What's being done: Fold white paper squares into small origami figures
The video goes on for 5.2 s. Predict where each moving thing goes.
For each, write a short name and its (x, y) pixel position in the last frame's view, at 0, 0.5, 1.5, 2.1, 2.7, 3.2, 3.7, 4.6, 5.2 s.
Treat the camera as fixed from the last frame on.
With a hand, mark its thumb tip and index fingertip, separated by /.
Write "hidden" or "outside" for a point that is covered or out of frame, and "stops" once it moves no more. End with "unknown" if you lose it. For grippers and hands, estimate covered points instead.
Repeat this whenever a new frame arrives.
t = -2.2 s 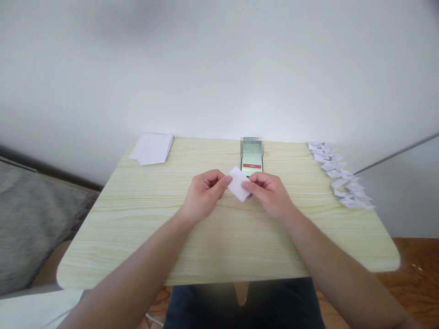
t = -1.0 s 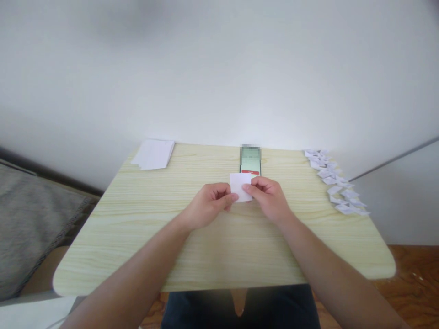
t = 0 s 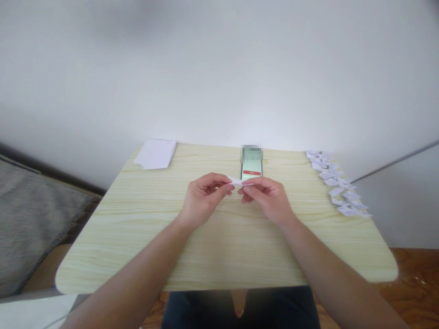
folded white paper square: (238, 183) (241, 182) (240, 187) (240, 196) (241, 194) (239, 194) (239, 193) (241, 200) (240, 192)
left hand: (233, 188)/(230, 184) (234, 192)/(231, 190) (236, 189)/(231, 188) (236, 192)/(234, 193) (237, 193)/(236, 190) (236, 192)/(235, 192) (235, 191)/(233, 191) (237, 195)/(236, 200) (237, 193)/(236, 199)
right hand: (246, 189)/(242, 184) (245, 191)/(244, 194) (245, 191)/(250, 194) (243, 192)/(244, 190) (246, 190)/(245, 190) (243, 191)/(243, 192) (243, 191)/(242, 192) (243, 194)/(245, 196) (246, 189)/(246, 191)

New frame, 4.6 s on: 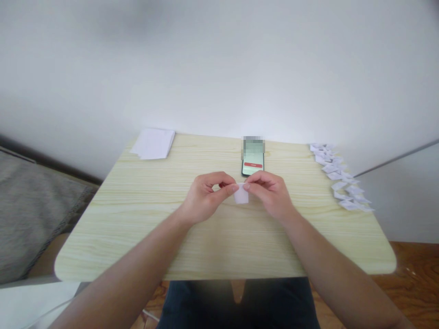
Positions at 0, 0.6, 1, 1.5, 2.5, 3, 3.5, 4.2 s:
folded white paper square: (241, 192) (241, 184) (241, 184) (242, 188) (243, 181) (243, 185) (241, 179) (245, 184)
left hand: (238, 186)/(236, 192) (238, 185)/(236, 191) (238, 185)/(234, 191) (239, 187)/(232, 197) (237, 184)/(230, 195) (238, 185)/(237, 183) (234, 182)/(232, 178) (237, 187)/(238, 182)
right hand: (244, 186)/(246, 188) (247, 181)/(247, 183) (247, 182)/(248, 182) (246, 181)/(247, 182) (250, 175)/(250, 177) (247, 181)/(247, 178) (246, 182)/(245, 178) (250, 181)/(239, 178)

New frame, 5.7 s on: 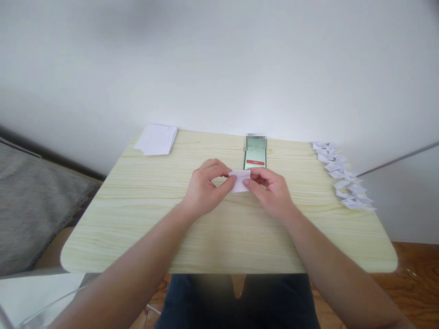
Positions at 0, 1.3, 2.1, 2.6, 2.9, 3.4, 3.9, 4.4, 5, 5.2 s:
folded white paper square: (239, 180) (228, 228) (226, 227) (227, 226) (226, 228) (227, 228) (228, 228) (231, 237) (236, 238) (237, 236)
left hand: (233, 177)/(232, 180) (220, 246)/(230, 243) (218, 249)/(230, 243) (218, 250)/(230, 243) (214, 252)/(231, 244) (214, 250)/(232, 239) (215, 252)/(234, 242) (224, 270)/(237, 254) (229, 253)/(232, 250) (230, 246)/(232, 245)
right hand: (246, 182)/(244, 173) (240, 234)/(237, 233) (235, 230)/(234, 231) (236, 228)/(236, 223) (238, 230)/(237, 228) (240, 231)/(238, 229) (243, 228)/(242, 225) (241, 235)/(242, 234) (243, 248)/(241, 246) (244, 249)/(241, 248)

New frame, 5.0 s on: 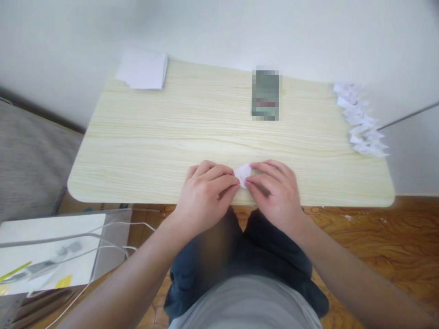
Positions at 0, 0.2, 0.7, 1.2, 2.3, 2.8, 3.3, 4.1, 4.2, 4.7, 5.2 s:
folded white paper square: (243, 175) (244, 173) (244, 172) (241, 173) (241, 177) (244, 192) (244, 200) stops
left hand: (236, 186)/(239, 185) (237, 181)/(238, 181) (238, 178)/(235, 181) (235, 177)/(233, 178) (228, 189)/(237, 186) (233, 208)/(241, 196) (239, 212)/(243, 206) (239, 206)/(239, 203) (239, 205)/(238, 202) (238, 199)/(236, 200) (229, 199)/(236, 199)
right hand: (250, 183)/(248, 182) (251, 184)/(248, 183) (248, 184)/(248, 184) (248, 183)/(248, 184) (250, 180)/(249, 171) (243, 177)/(257, 156) (256, 198)/(246, 197) (253, 204)/(247, 199) (252, 204)/(249, 200) (252, 198)/(251, 200) (255, 198)/(249, 195)

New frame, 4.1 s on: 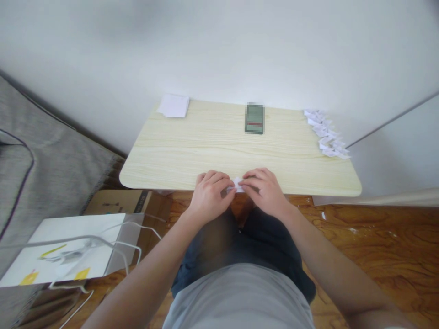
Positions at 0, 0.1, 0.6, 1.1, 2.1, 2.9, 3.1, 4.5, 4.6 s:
folded white paper square: (237, 186) (238, 185) (238, 185) (237, 185) (238, 188) (241, 184) (241, 184) (243, 172) (243, 172)
left hand: (234, 188)/(234, 188) (234, 187)/(234, 187) (233, 184)/(232, 186) (227, 185)/(232, 185) (230, 194)/(235, 192) (235, 179)/(236, 180) (235, 181)/(236, 181) (242, 174)/(241, 177) (242, 173)/(240, 176)
right hand: (244, 187)/(240, 185) (243, 188)/(241, 186) (243, 184)/(243, 186) (246, 184)/(241, 182) (248, 194)/(243, 194) (250, 182)/(247, 180) (249, 182)/(247, 180) (246, 175)/(244, 178) (247, 173)/(244, 177)

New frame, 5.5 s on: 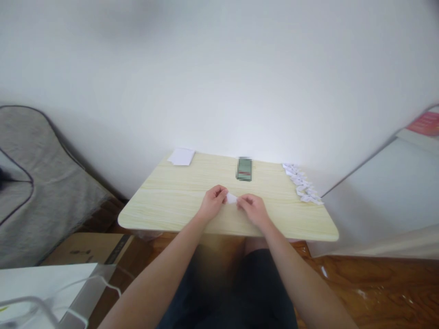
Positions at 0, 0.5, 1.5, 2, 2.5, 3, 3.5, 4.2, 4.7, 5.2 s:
folded white paper square: (231, 198) (236, 187) stops
left hand: (229, 191)/(228, 197) (235, 188)/(235, 191) (235, 189)/(236, 190) (235, 189)/(237, 189) (236, 190)/(238, 190) (234, 191)/(237, 190) (233, 189)/(235, 187) stops
right hand: (240, 199)/(239, 205) (241, 191)/(239, 190) (243, 193)/(242, 191) (242, 194)/(242, 193) (242, 194)/(242, 193) (241, 195)/(241, 193) (239, 196)/(237, 192) (238, 198)/(234, 189) (234, 202)/(232, 190) (239, 194)/(233, 192)

